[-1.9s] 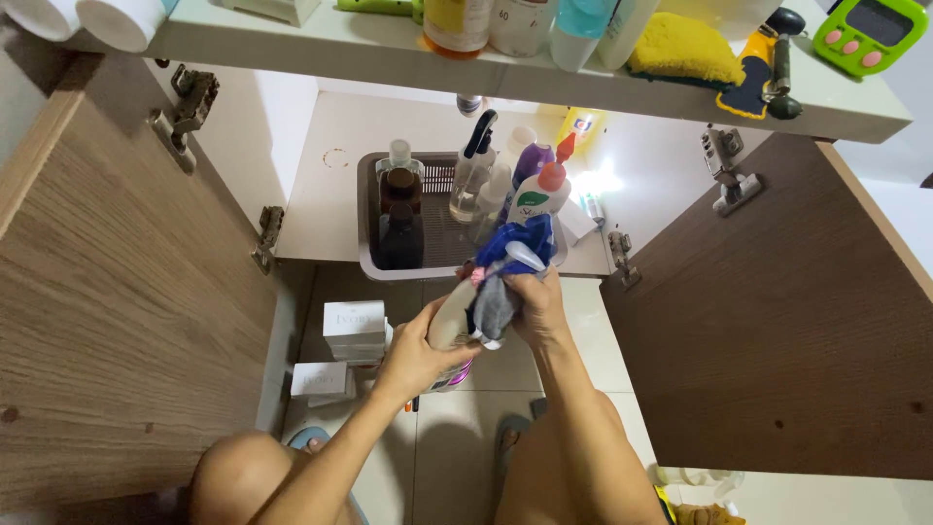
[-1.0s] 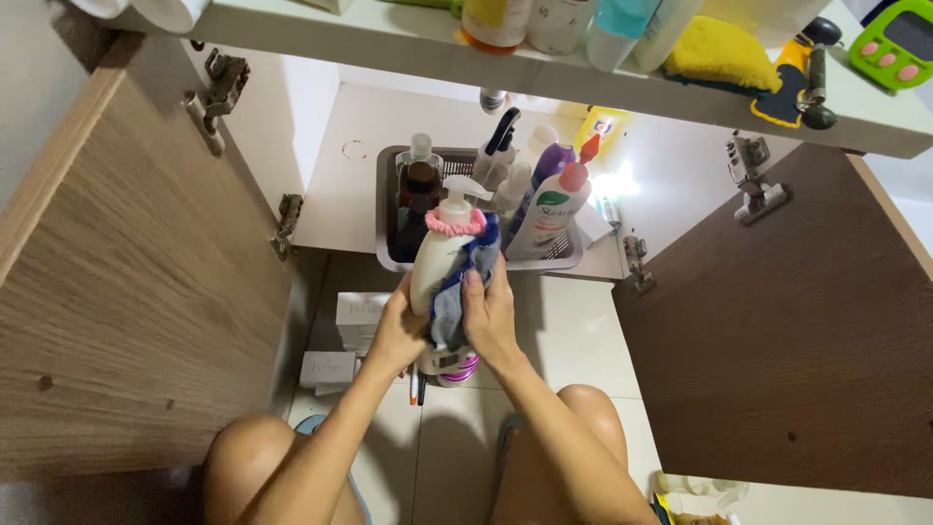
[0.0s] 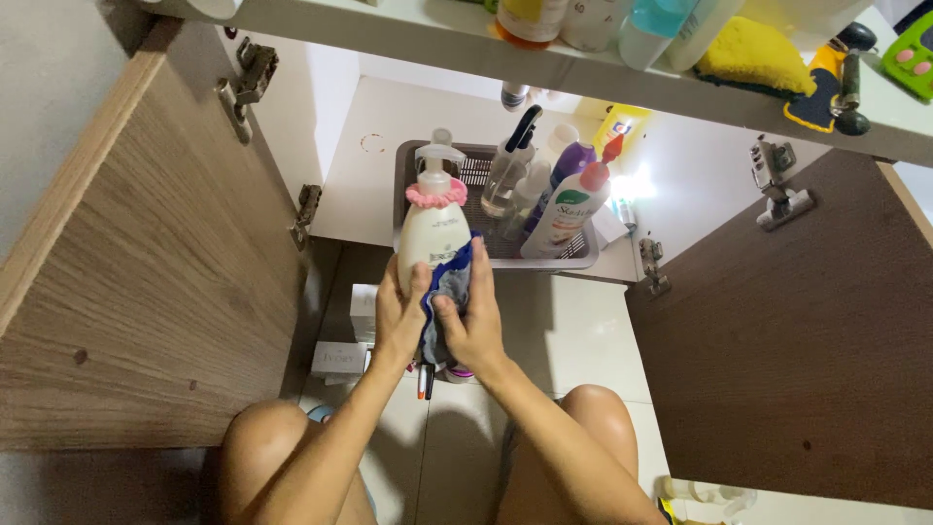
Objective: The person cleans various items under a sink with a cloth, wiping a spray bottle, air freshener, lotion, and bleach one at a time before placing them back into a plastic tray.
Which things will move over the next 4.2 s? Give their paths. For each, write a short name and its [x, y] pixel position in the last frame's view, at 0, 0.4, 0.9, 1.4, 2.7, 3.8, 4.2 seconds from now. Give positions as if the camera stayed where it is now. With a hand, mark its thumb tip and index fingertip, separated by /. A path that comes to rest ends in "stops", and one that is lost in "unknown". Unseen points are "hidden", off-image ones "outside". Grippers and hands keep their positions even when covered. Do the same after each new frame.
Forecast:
white Jergens lotion pump bottle with pink scrunchie: [433, 255] [444, 266] [469, 291] [418, 248] [430, 249] [432, 254] [423, 254]
blue and gray cleaning cloth: [448, 299] [462, 304] [495, 308] [448, 303] [435, 326] [439, 308] [440, 323]
left hand: [423, 268]/[421, 252] [437, 277]/[437, 266] [476, 307]/[460, 276] [392, 251]/[402, 244] [393, 254]/[414, 250] [407, 261]/[415, 259] [387, 259]/[409, 252]
right hand: [438, 295]/[479, 243] [475, 280]/[491, 243] [515, 271]/[508, 239] [416, 334]/[416, 295] [433, 340]/[426, 306] [432, 327]/[435, 283] [440, 330]/[453, 283]

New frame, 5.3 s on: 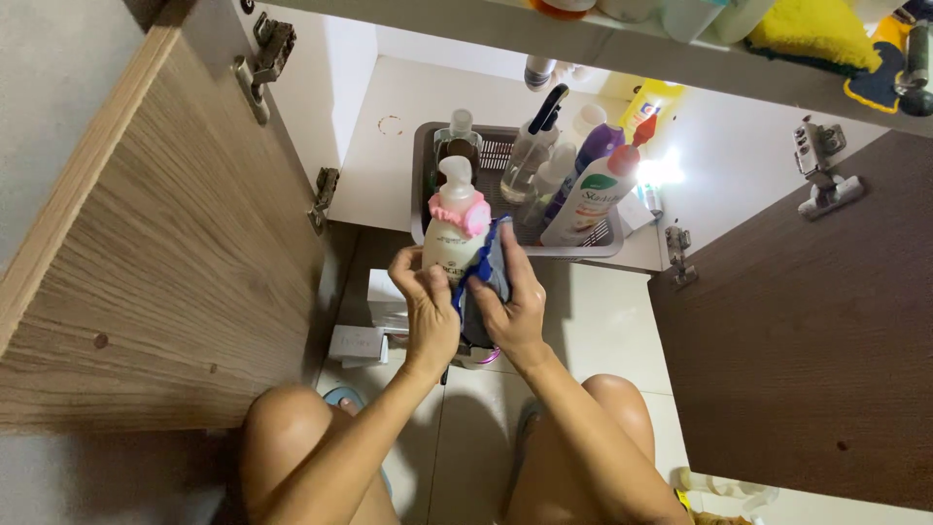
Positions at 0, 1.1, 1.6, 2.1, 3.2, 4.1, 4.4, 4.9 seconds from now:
white Jergens lotion pump bottle with pink scrunchie: [452, 260] [440, 260] [461, 287] [461, 285] [455, 283] [443, 273] [451, 278] [447, 282]
blue and gray cleaning cloth: [485, 280] [458, 282] [486, 284] [489, 282] [471, 283] [458, 307] [476, 289] [468, 286]
left hand: [438, 264]/[418, 247] [441, 264]/[425, 213] [470, 281]/[472, 253] [464, 277]/[471, 252] [452, 265]/[468, 240] [415, 249]/[454, 224] [440, 259]/[464, 233] [445, 254]/[459, 237]
right hand: [475, 275]/[508, 230] [461, 292]/[467, 251] [488, 276]/[494, 236] [494, 268]/[500, 226] [470, 292]/[483, 247] [456, 321]/[468, 273] [475, 300]/[499, 244] [465, 296]/[476, 249]

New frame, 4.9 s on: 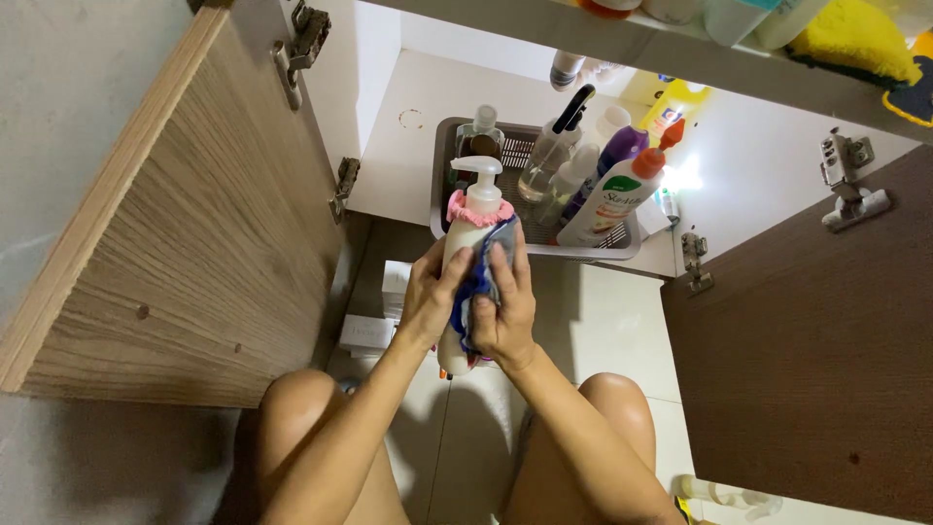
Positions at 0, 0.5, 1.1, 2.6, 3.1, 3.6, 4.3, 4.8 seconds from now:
white Jergens lotion pump bottle with pink scrunchie: [464, 277] [440, 250] [444, 257] [440, 255] [459, 269] [464, 281] [412, 248] [425, 244]
blue and gray cleaning cloth: [485, 281] [445, 306] [459, 317] [452, 322] [469, 318] [485, 282] [443, 310] [458, 313]
left hand: [465, 249]/[477, 233] [410, 223]/[438, 214] [397, 225]/[440, 207] [397, 218]/[434, 218] [423, 231]/[469, 214] [444, 247]/[476, 231] [354, 213]/[403, 191] [365, 217]/[421, 200]
right hand: [483, 292]/[495, 245] [429, 346]/[424, 309] [457, 340]/[462, 298] [440, 365]/[433, 330] [467, 333]/[480, 285] [487, 284]/[511, 225] [445, 318]/[457, 264] [432, 355]/[474, 280]

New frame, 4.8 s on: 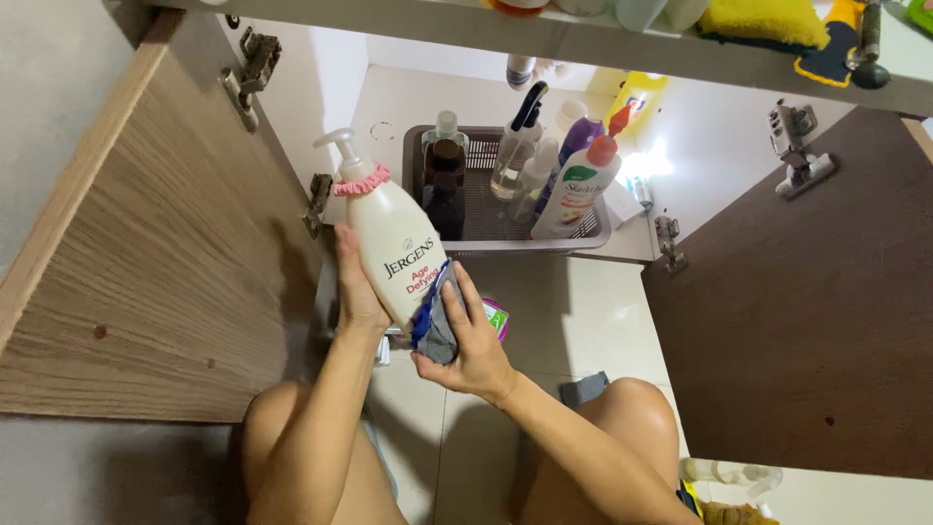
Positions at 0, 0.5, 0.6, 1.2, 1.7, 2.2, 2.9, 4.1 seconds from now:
white Jergens lotion pump bottle with pink scrunchie: [398, 252] [442, 233] [443, 230] [465, 263] [449, 256] [384, 223] [440, 246] [499, 181]
blue and gray cleaning cloth: [436, 316] [464, 294] [466, 294] [485, 274] [465, 284] [422, 318] [460, 304] [576, 261]
left hand: [335, 231]/[392, 210] [394, 248]/[431, 228] [403, 246]/[438, 231] [439, 262]/[468, 260] [417, 255]/[448, 249] [333, 236]/[376, 215] [400, 254]/[437, 242] [514, 193]/[493, 131]
right hand: [416, 360]/[446, 282] [433, 326]/[492, 253] [439, 317]/[494, 250] [495, 264]/[521, 212] [474, 274]/[499, 223] [423, 325]/[434, 273] [452, 293]/[491, 235] [593, 235]/[603, 210]

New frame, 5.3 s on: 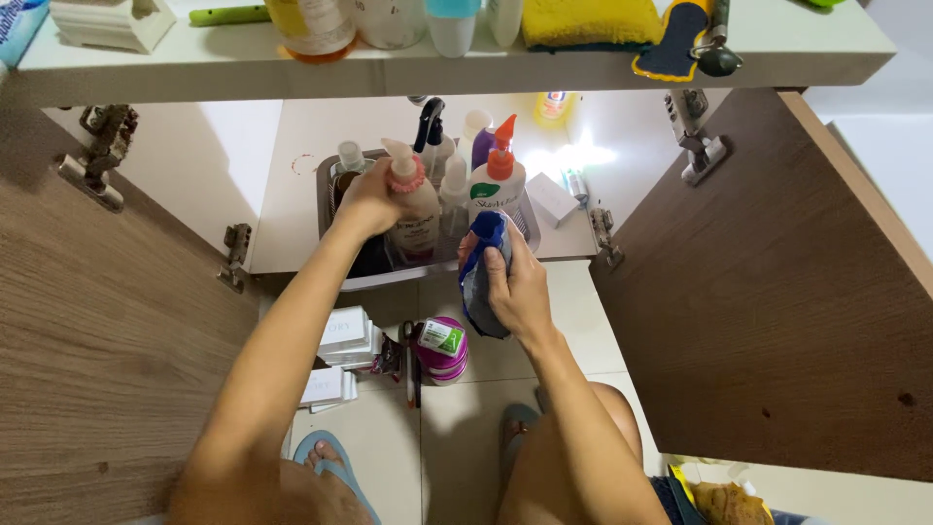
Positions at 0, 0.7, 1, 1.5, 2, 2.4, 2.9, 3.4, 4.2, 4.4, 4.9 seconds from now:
white Jergens lotion pump bottle with pink scrunchie: [415, 213] [404, 179] [397, 175] stops
blue and gray cleaning cloth: [484, 274] [468, 265] [459, 264] [460, 261] [459, 260] [458, 259] [461, 258] [458, 259] [464, 255] [463, 257] [473, 264]
left hand: [418, 214]/[399, 162] [404, 186]/[412, 134] [391, 171]/[386, 120] [347, 163]/[326, 131] [361, 150]/[348, 130] [358, 142]/[353, 127] [378, 174]/[355, 117] [401, 158]/[392, 128] [409, 164]/[389, 127] [417, 169]/[373, 105] [386, 204]/[356, 146]
right hand: [489, 247]/[502, 214] [472, 241]/[485, 211] [463, 240]/[475, 209] [462, 237]/[475, 204] [463, 239]/[476, 208] [460, 239]/[472, 206] [463, 237]/[477, 205] [462, 239]/[477, 206] [466, 235]/[482, 201] [467, 235]/[482, 201] [478, 235]/[495, 202]

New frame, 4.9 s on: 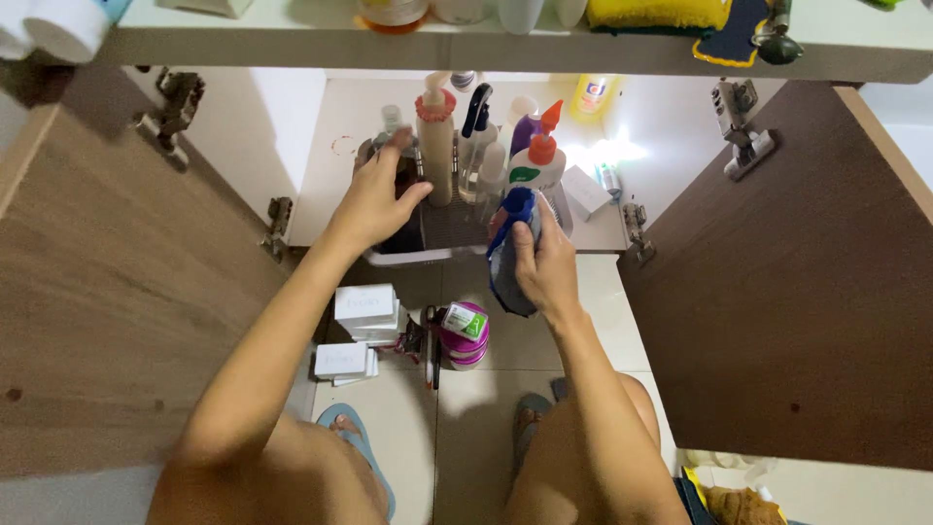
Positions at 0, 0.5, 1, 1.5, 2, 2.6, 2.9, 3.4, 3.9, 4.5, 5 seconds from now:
blue and gray cleaning cloth: [510, 251] [499, 303] [476, 323] [413, 293] [377, 301] [443, 262] [506, 242] [657, 282] [835, 467] outside outside
left hand: [428, 187]/[404, 128] [417, 266]/[457, 271] [470, 303]/[485, 305] [402, 275]/[401, 261] [362, 267]/[374, 264] [435, 278]/[452, 261] [487, 272]/[487, 263] [618, 293]/[626, 282] [799, 483]/[791, 466] outside outside
right hand: [518, 223]/[536, 191] [503, 268]/[516, 238] [475, 303]/[482, 258] [410, 344]/[439, 258] [382, 342]/[393, 255] [438, 289]/[475, 229] [498, 282]/[544, 231] [635, 325]/[709, 297] [805, 502]/[908, 480] outside outside

